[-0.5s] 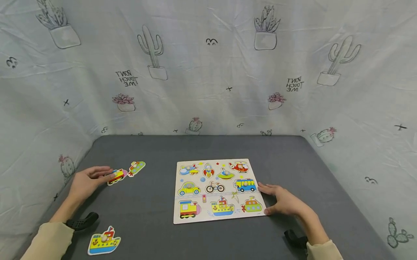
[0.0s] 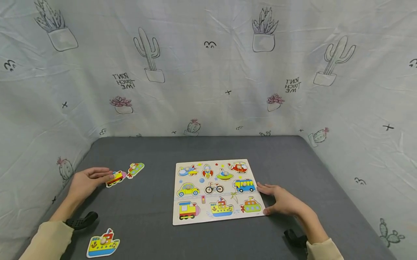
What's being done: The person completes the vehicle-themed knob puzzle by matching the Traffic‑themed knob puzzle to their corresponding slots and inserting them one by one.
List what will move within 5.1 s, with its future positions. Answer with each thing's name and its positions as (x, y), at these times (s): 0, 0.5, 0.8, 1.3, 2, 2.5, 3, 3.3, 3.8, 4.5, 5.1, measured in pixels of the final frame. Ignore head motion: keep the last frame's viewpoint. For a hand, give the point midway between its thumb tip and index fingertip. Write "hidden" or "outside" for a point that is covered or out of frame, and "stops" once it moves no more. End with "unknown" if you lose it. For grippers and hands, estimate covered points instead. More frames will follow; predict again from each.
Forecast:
red and yellow train puzzle piece: (115, 178) (116, 178) (117, 178) (117, 178) (117, 179) (117, 179) (117, 178) (117, 178) (112, 179) (145, 183) (169, 196)
left hand: (106, 175) (109, 176) (109, 176) (110, 177) (110, 177) (110, 177) (110, 176) (109, 176) (103, 176) (138, 182) (166, 195)

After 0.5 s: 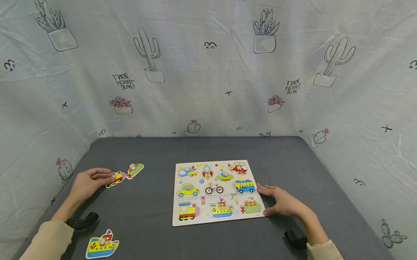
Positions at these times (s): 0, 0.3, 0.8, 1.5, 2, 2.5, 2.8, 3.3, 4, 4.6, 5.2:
red and yellow train puzzle piece: (116, 178) (116, 179) (117, 179) (116, 179) (116, 180) (117, 179) (116, 179) (112, 179) (145, 184) (169, 197) (187, 210)
left hand: (109, 176) (109, 177) (109, 177) (109, 178) (109, 177) (110, 177) (108, 177) (103, 177) (137, 183) (166, 196) (183, 207)

